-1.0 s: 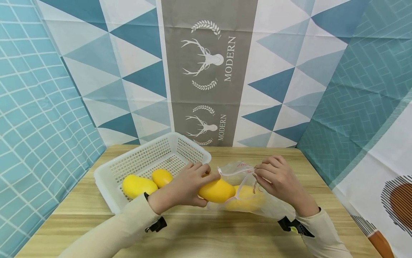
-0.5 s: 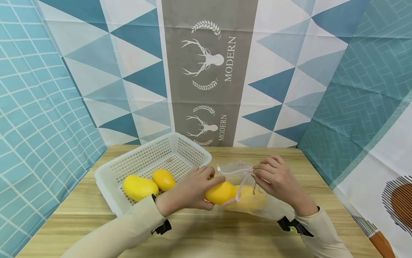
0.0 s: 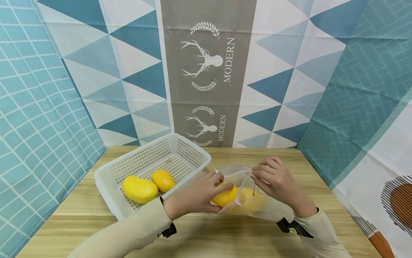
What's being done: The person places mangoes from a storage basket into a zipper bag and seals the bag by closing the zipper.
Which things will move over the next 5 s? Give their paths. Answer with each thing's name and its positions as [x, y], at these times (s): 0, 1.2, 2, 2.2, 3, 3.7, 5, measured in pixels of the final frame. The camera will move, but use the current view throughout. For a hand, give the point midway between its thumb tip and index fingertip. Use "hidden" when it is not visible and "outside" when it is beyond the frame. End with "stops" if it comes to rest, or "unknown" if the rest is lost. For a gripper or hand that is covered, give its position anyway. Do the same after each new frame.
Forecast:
orange-yellow mango: [225, 195] [250, 205] stops
left hand: [224, 200] [223, 199] [215, 185] [211, 179] [189, 165] [176, 159] [155, 166]

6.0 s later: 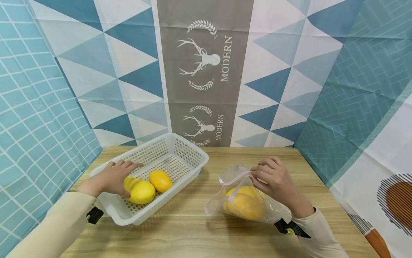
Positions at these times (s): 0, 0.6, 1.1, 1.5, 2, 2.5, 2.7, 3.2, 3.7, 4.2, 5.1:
large bright yellow mango: [138, 191] [138, 190] [139, 190] [139, 190] [140, 190] [140, 179] [140, 177] [142, 170] [145, 162] [151, 160] [173, 166]
left hand: [132, 182] [127, 192] [124, 192] [126, 192] [126, 191] [127, 181] [128, 179] [130, 172] [133, 164] [138, 162] [160, 168]

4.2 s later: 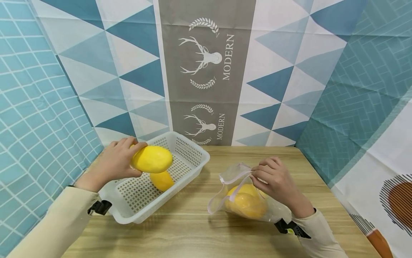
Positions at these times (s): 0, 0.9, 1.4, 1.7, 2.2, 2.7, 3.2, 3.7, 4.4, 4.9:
large bright yellow mango: [152, 159] [173, 166] [186, 173] [195, 179] [206, 187] [212, 187] [220, 189] [226, 195] [225, 196] [223, 198]
left hand: [139, 161] [161, 167] [173, 174] [182, 181] [192, 188] [198, 188] [208, 190] [217, 199] [217, 199] [210, 200]

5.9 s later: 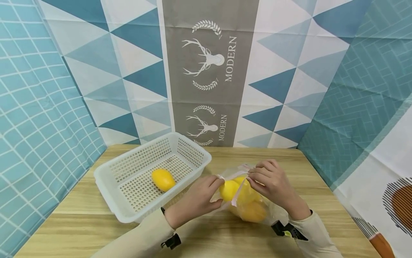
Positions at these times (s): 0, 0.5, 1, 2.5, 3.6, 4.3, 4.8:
left hand: [220, 193] [226, 199] [225, 200] [207, 170] [176, 150] [166, 157] [161, 166]

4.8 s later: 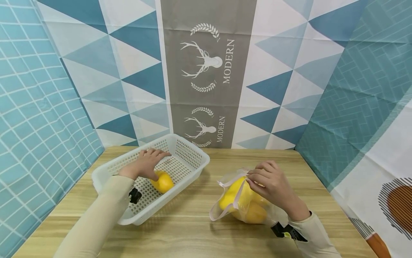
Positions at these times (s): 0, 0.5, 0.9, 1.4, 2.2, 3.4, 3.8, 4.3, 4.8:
small orange-yellow mango: [162, 182] [164, 180] [165, 180] [165, 181] [165, 174] [166, 159] [172, 157] [183, 160] [192, 168]
left hand: [159, 167] [158, 176] [159, 181] [159, 181] [159, 175] [160, 160] [166, 158] [176, 161] [186, 169]

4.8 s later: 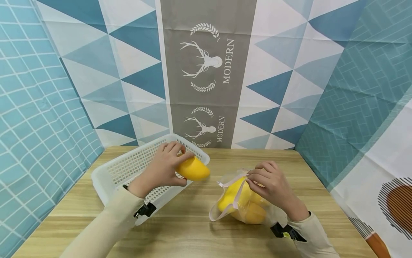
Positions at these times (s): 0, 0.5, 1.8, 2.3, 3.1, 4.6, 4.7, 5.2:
small orange-yellow mango: [192, 168] [203, 178] [221, 193] [226, 197] [231, 200] [238, 199] stops
left hand: [186, 169] [195, 178] [216, 194] [222, 200] [221, 200] [229, 199] [228, 198] [225, 198]

